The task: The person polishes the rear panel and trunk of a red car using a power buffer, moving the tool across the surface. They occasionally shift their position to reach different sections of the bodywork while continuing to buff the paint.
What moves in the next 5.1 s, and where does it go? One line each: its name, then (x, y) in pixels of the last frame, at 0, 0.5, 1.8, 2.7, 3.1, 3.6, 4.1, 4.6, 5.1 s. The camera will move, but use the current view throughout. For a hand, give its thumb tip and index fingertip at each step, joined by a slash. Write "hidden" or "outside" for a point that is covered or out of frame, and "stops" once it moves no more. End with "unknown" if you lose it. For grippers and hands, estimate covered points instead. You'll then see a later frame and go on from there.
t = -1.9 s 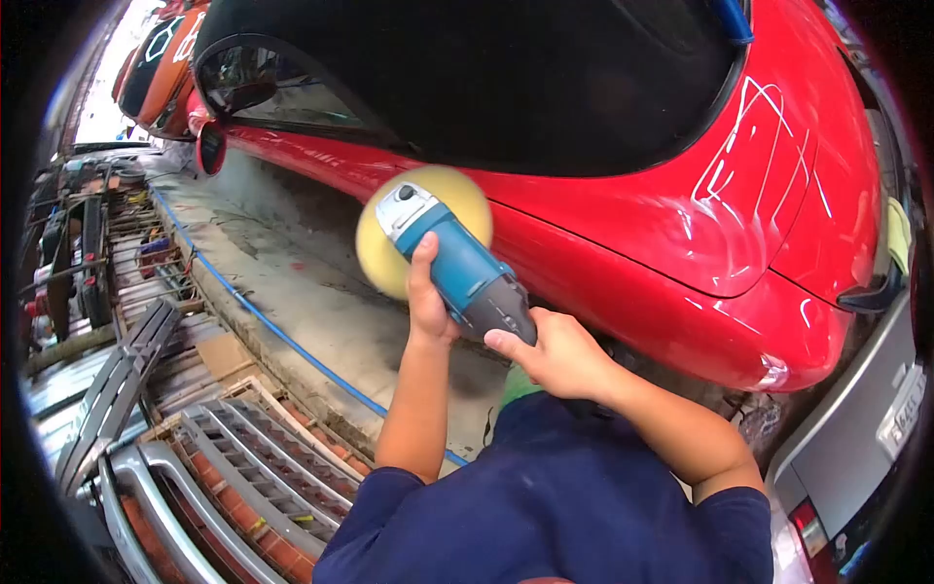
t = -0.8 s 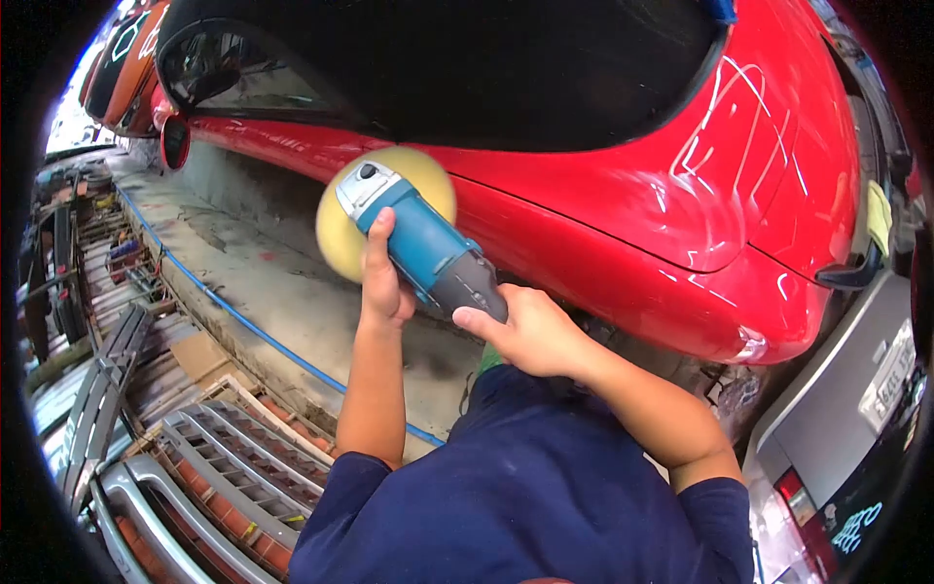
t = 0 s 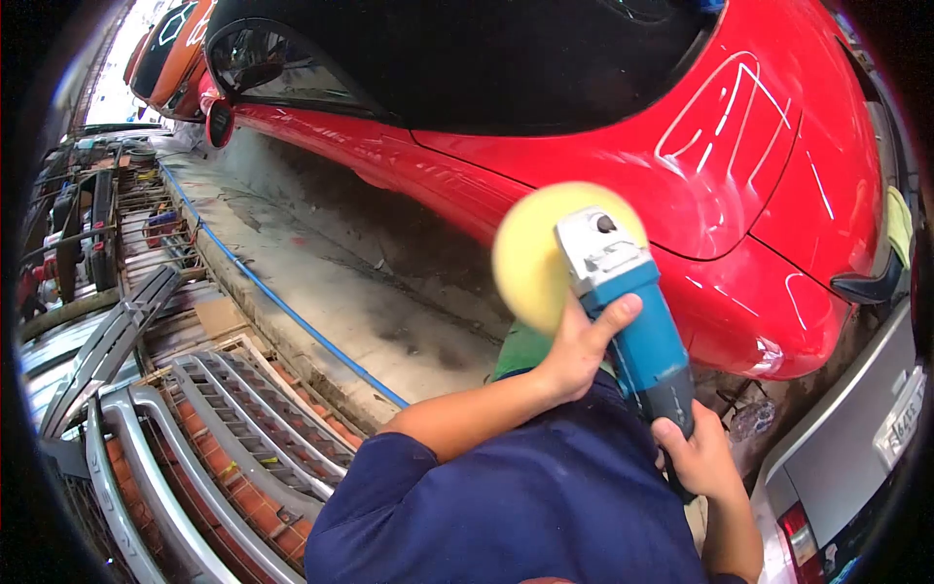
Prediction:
blue power buffer with yellow pad: (623, 307) (401, 207) (372, 196) (561, 266) (639, 270) (498, 249) (713, 375) (631, 361) (431, 250)
left hand: (631, 298)/(627, 275) (374, 191)/(419, 190) (344, 183)/(390, 179) (553, 248)/(574, 245) (638, 241)/(652, 242) (469, 221)/(516, 234) (734, 365)/(728, 348) (639, 354)/(643, 327) (406, 226)/(448, 222)
right hand: (652, 425)/(660, 421) (429, 278)/(477, 274) (397, 260)/(447, 257) (573, 382)/(608, 379) (619, 392)/(647, 398) (523, 353)/(565, 348) (681, 473)/(682, 479) (610, 460)/(625, 458) (448, 332)/(495, 328)

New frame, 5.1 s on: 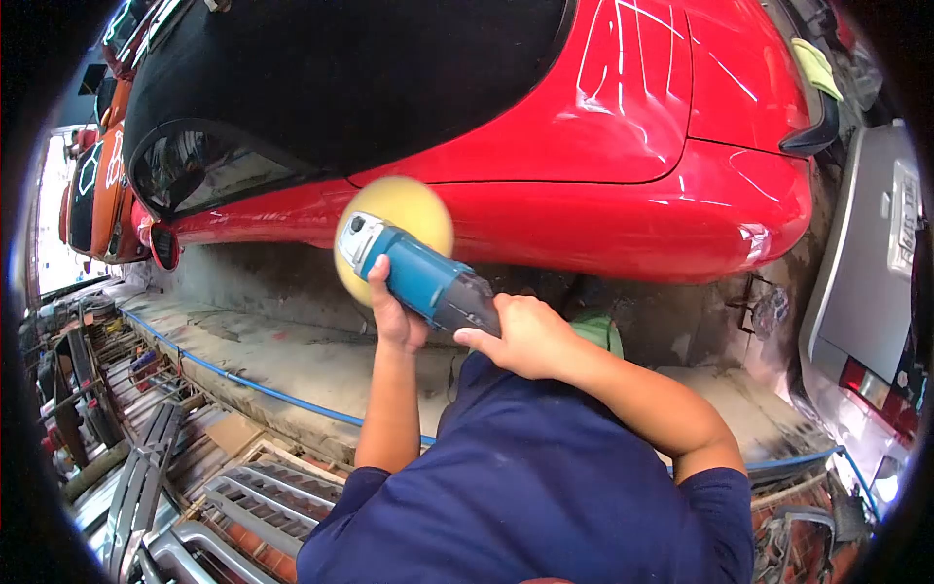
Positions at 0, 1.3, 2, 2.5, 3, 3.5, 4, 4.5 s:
blue power buffer with yellow pad: (412, 270) (392, 270) (633, 293) (794, 237) (796, 218) (798, 205) (816, 213) (835, 220)
left hand: (379, 257)/(416, 242) (361, 257)/(392, 246) (632, 275)/(626, 265) (800, 204)/(787, 211) (792, 185)/(784, 196) (790, 170)/(783, 179) (818, 181)/(802, 192) (839, 192)/(824, 199)
right hand: (460, 339)/(502, 320) (437, 332)/(476, 321) (660, 394)/(669, 387) (818, 302)/(810, 327) (827, 286)/(826, 309) (839, 266)/(842, 295) (844, 274)/(841, 307) (860, 269)/(856, 292)

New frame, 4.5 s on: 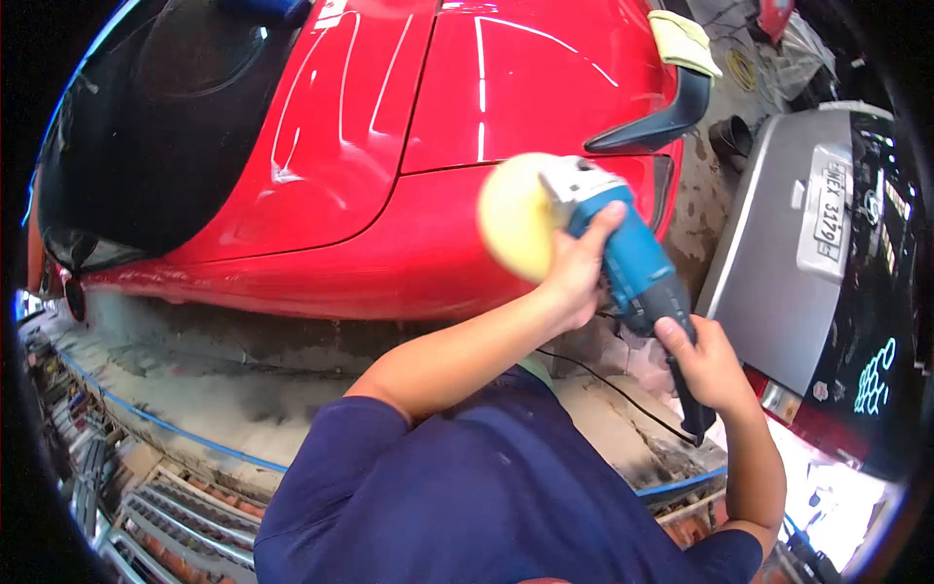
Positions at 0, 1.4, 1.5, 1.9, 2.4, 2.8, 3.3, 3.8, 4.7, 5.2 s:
blue power buffer with yellow pad: (616, 247) (505, 294) (530, 285) (645, 252) (696, 245) (564, 286) (610, 294) (597, 294) (282, 583) outside
left hand: (617, 205)/(612, 215) (455, 274)/(516, 268) (485, 259)/(541, 260) (631, 223)/(649, 234) (702, 218)/(698, 231) (530, 264)/(558, 265) (614, 264)/(605, 273) (583, 267)/(593, 271) unknown
right hand: (658, 321)/(665, 345) (566, 387)/(604, 374) (588, 379)/(620, 373) (689, 331)/(700, 343) (731, 303)/(725, 331) (609, 369)/(605, 369) (623, 376)/(617, 382) (634, 381)/(621, 386) (610, 394)/(600, 399) (626, 396)/(631, 392)

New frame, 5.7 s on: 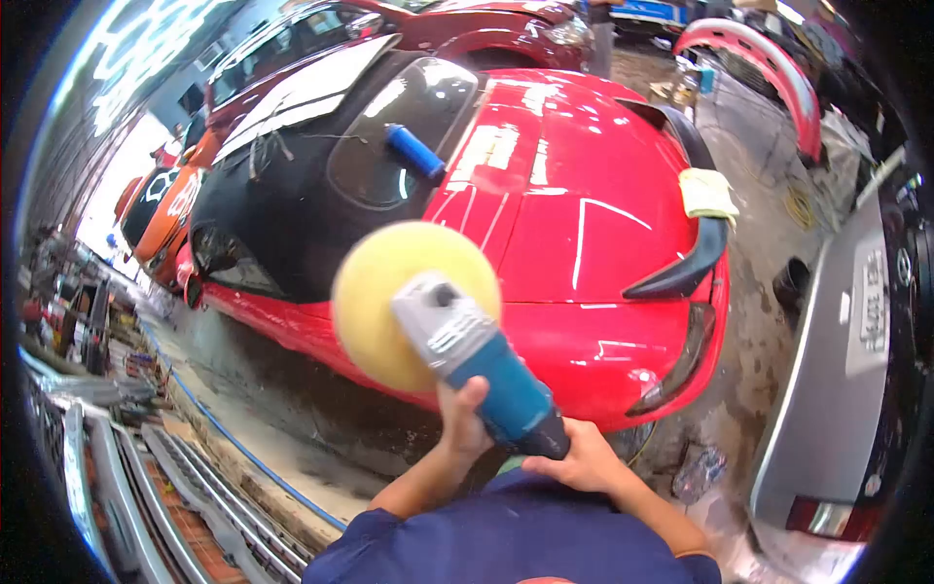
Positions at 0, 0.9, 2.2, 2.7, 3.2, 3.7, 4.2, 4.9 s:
blue power buffer with yellow pad: (476, 365) (630, 366) (574, 361) (651, 360) (672, 349) (583, 338) (639, 341) (696, 348)
left hand: (476, 378)/(494, 346) (641, 349)/(642, 359) (570, 345)/(597, 352) (648, 341)/(669, 355) (664, 329)/(695, 342) (564, 325)/(605, 326) (625, 324)/(658, 329) (686, 326)/(712, 337)
right hand: (522, 463)/(530, 432) (653, 433)/(656, 449) (602, 422)/(622, 437) (670, 416)/(684, 435) (692, 400)/(713, 417) (617, 394)/(652, 393) (663, 396)/(689, 402) (714, 394)/(732, 407)

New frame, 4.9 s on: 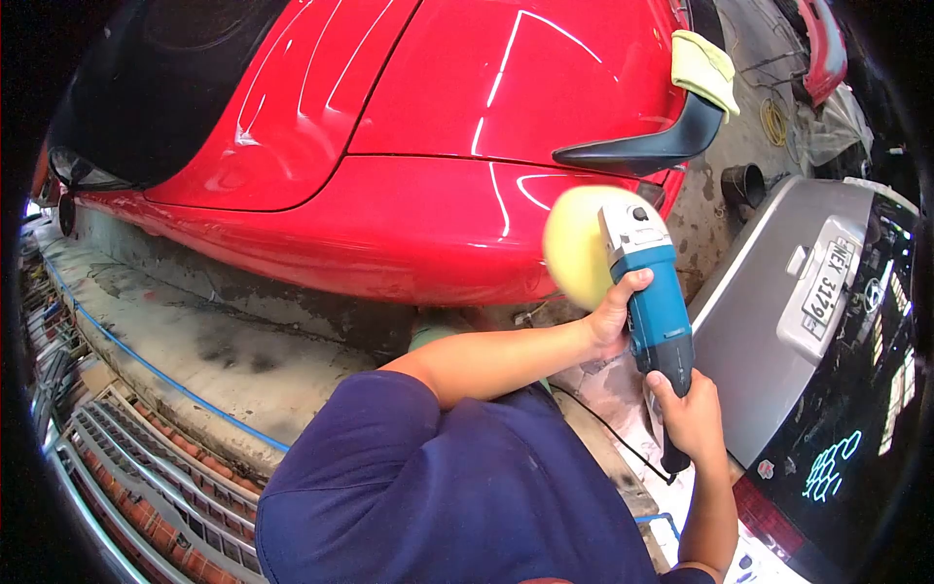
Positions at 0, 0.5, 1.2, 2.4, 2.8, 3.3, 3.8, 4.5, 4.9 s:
blue power buffer with yellow pad: (648, 295) (578, 265) (432, 251) (591, 259) (631, 267) (671, 284) (600, 271) (498, 256) (548, 270)
left hand: (646, 267)/(672, 281) (564, 244)/(610, 247) (392, 244)/(475, 226) (577, 241)/(621, 245) (626, 250)/(656, 257) (675, 263)/(690, 276) (592, 243)/(624, 259) (453, 218)/(531, 236) (546, 235)/(579, 256)
right hand: (652, 375)/(667, 390) (597, 368)/(628, 367) (477, 368)/(547, 354) (610, 363)/(648, 366) (641, 362)/(667, 363) (670, 359)/(683, 370) (615, 365)/(625, 378) (525, 359)/(552, 385) (561, 367)/(574, 392)

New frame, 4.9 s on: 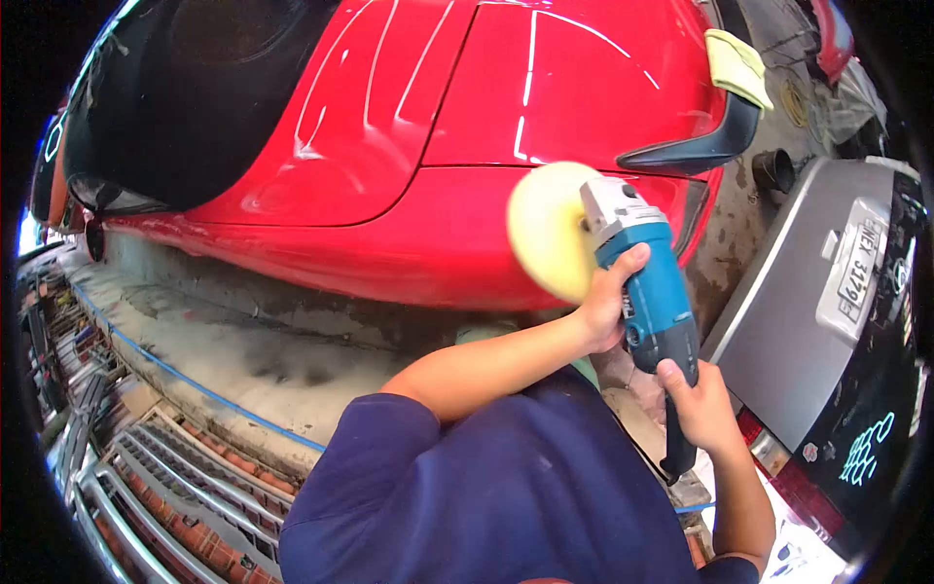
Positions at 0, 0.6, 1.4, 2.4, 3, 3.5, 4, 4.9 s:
blue power buffer with yellow pad: (639, 274) (462, 315) (514, 331) (709, 320) (636, 338) (502, 338) (513, 280) (684, 261)
left hand: (639, 243)/(661, 259) (410, 320)/(483, 262) (471, 338)/(534, 282) (722, 309)/(721, 317) (648, 339)/(652, 338) (472, 338)/(519, 291) (456, 275)/(528, 233) (685, 258)/(691, 237)
right hand: (658, 363)/(663, 385) (505, 422)/(568, 399) (542, 434)/(590, 412) (705, 392)/(704, 398) (629, 428)/(631, 419) (521, 436)/(559, 416) (558, 390)/(616, 370) (719, 347)/(733, 338)

